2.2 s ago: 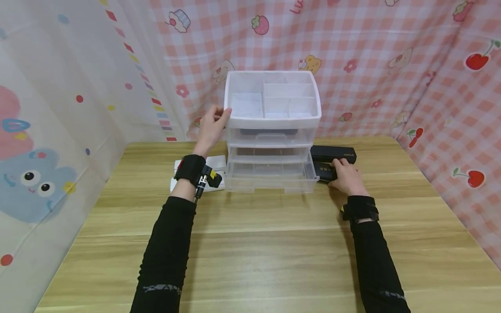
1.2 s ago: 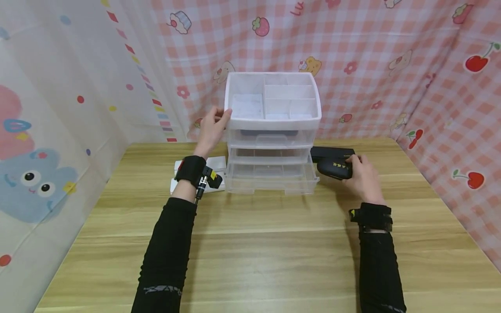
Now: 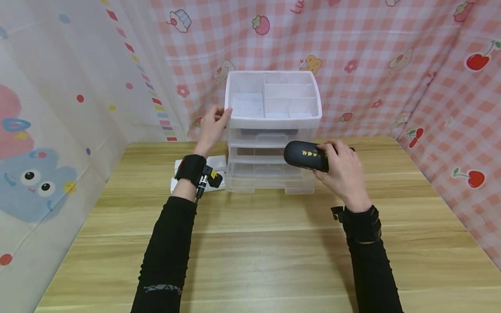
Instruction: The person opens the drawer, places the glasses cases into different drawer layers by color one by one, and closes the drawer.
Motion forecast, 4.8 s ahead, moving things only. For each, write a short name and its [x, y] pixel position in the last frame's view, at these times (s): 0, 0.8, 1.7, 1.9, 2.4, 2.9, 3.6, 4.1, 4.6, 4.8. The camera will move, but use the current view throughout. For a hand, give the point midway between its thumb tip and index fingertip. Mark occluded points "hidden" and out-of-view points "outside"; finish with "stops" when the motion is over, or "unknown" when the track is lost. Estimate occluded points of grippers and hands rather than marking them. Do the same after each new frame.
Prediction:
black oval glasses case with gold lettering: [313, 157] [279, 161] [270, 166] [270, 166] [271, 166] [270, 162] [268, 155] stops
right hand: [314, 159] [278, 163] [269, 167] [270, 167] [271, 173] [269, 172] [267, 166] [267, 166] [275, 162] [288, 156]

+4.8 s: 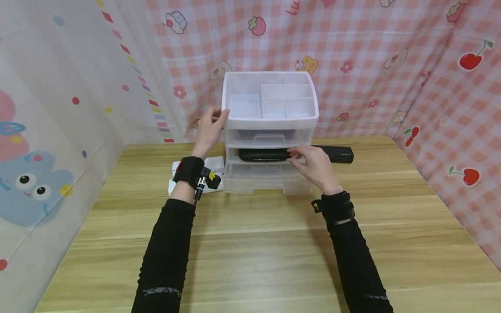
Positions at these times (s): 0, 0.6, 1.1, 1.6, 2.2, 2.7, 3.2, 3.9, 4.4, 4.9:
black rectangular glasses case: [332, 154] [332, 154] [329, 154] [329, 153] [330, 153] [330, 156] [330, 160] [330, 169] [335, 166] [342, 153]
right hand: [285, 156] [321, 148] [319, 151] [319, 151] [319, 154] [321, 156] [322, 160] [322, 168] [327, 166] [337, 155]

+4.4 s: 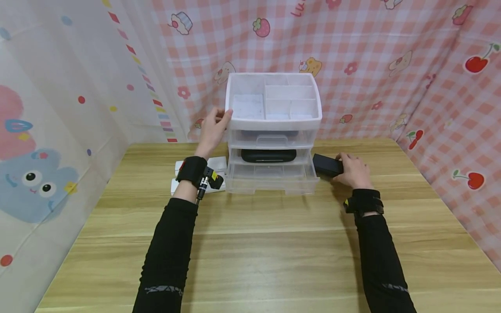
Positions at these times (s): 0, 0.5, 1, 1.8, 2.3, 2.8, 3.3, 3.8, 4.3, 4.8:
black rectangular glasses case: [338, 168] [345, 154] [337, 150] [297, 159] [279, 162] [271, 168] stops
right hand: [330, 168] [340, 156] [332, 152] [293, 159] [275, 163] [268, 168] [268, 169] [266, 170] [268, 183] [271, 179]

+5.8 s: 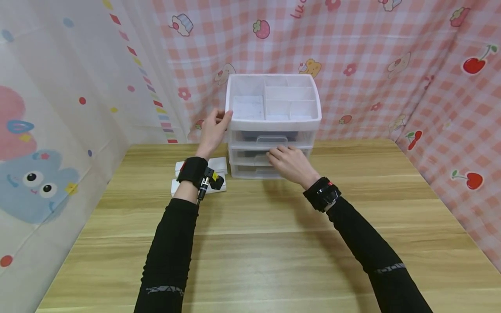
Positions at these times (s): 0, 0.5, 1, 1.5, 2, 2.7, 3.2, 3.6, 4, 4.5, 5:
clear plastic drawer: [268, 172] [268, 172] [268, 172] [267, 171] [267, 172] [270, 186] [271, 193] stops
left hand: [230, 115] [230, 115] [237, 144] [259, 169] [260, 167] [263, 188] [268, 201] [266, 207] [226, 177] [208, 183] [208, 182]
right hand: [267, 156] [277, 136] [309, 103] [309, 111] stops

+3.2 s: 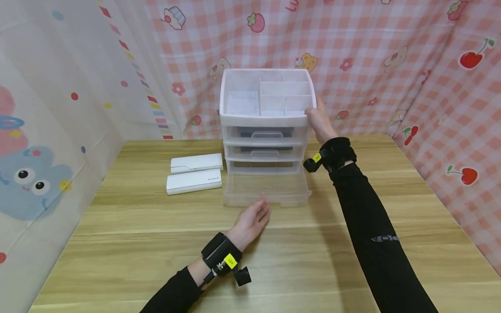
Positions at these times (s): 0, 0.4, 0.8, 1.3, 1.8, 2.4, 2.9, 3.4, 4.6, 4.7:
white glasses case with small logo: [194, 181] [194, 181] [194, 181] [194, 181] [194, 181] [191, 174] [219, 168] [258, 171] [261, 176] [261, 176]
left hand: [264, 197] [261, 204] [221, 173] [204, 180] [204, 179] [201, 175] [226, 172] [264, 173] [269, 184] [269, 185]

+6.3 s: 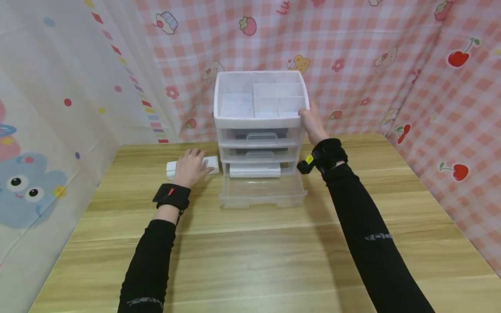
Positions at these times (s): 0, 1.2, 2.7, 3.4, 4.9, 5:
white glasses case with flap: [193, 168] [191, 174] [231, 176] [257, 181] stops
left hand: [211, 161] [206, 171] [246, 176] [268, 181] [264, 197] [263, 196]

